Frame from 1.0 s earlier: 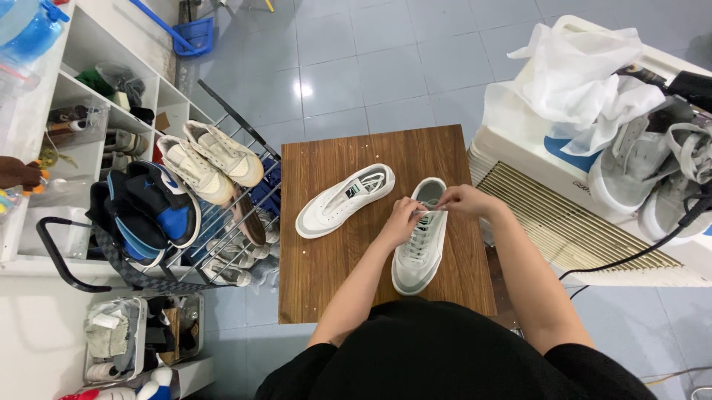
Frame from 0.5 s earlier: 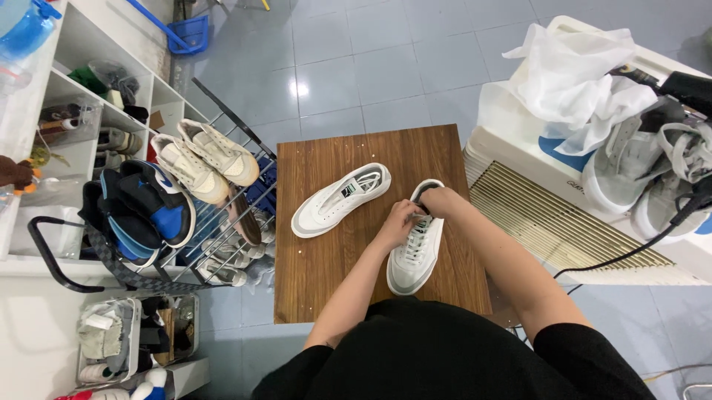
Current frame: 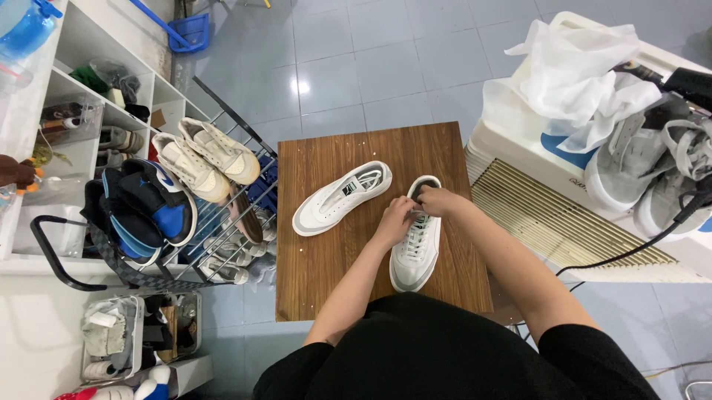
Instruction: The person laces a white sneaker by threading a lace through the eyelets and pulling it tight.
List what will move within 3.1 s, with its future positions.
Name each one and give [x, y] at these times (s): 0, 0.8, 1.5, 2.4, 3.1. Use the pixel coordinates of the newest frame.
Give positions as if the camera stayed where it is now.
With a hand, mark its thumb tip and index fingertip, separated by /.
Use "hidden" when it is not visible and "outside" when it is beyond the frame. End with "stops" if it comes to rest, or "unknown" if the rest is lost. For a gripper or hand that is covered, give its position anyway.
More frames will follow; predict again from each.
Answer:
left hand: [415, 219]/[419, 211] [421, 218]/[420, 209] [436, 211]/[426, 211] [431, 201]/[424, 205] [409, 222]/[401, 202]
right hand: [414, 207]/[420, 205] [437, 191]/[432, 185] [423, 259]/[446, 219] [414, 276]/[446, 221] [431, 240]/[445, 219]

